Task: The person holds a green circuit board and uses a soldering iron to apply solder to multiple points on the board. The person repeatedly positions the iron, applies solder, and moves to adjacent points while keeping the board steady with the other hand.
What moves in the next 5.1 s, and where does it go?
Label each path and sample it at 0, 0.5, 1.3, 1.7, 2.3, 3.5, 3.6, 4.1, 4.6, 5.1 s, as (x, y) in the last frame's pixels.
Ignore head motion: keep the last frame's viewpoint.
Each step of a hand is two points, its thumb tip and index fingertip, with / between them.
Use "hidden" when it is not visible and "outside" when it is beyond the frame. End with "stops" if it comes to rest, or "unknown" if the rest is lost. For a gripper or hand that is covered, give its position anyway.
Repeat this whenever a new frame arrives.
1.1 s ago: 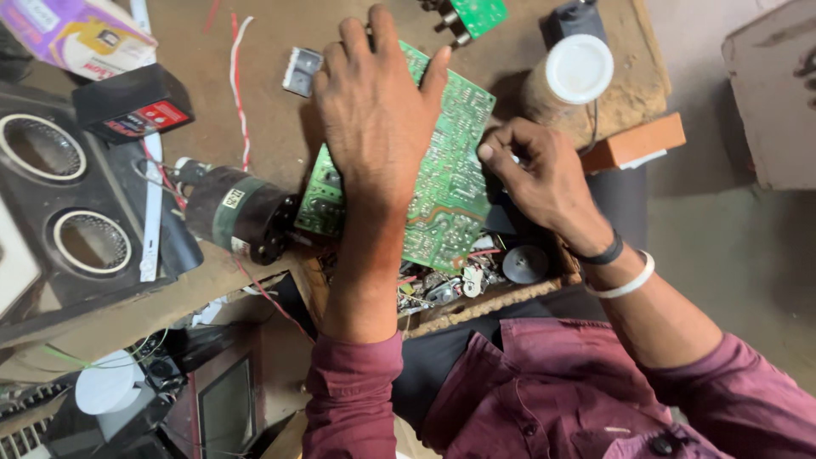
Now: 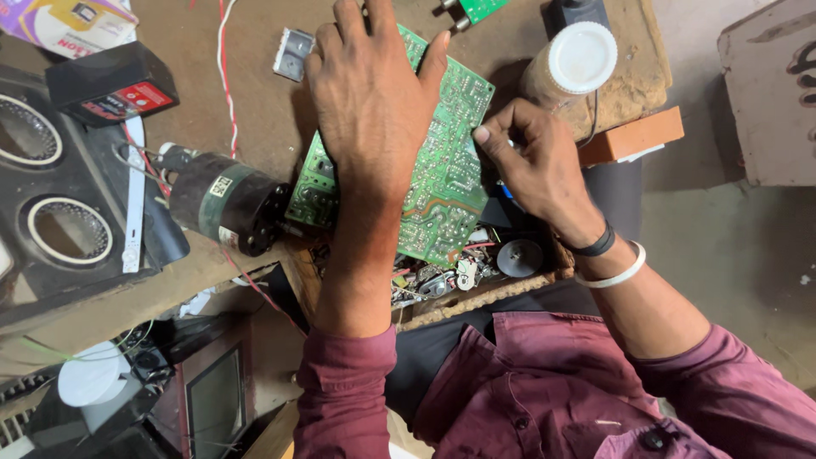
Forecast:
left hand: (443, 36)/(369, 8) (444, 35)/outside (448, 35)/outside (450, 34)/outside (444, 33)/outside (449, 27)/(376, 15) stops
right hand: (480, 135)/(495, 142) (482, 128)/(496, 139) (487, 129)/(499, 137) (483, 136)/(493, 139) (507, 135)/(503, 142) (489, 136)/(489, 124) (488, 133)/(487, 123) (487, 140)/(483, 133) stops

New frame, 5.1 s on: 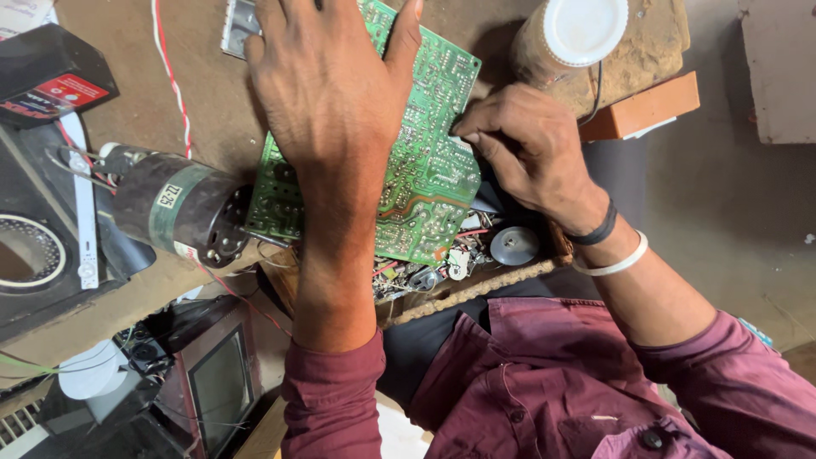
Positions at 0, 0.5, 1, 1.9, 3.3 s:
left hand: outside outside/(335, 1) (416, 2)/outside (419, 6)/outside (417, 7)/outside

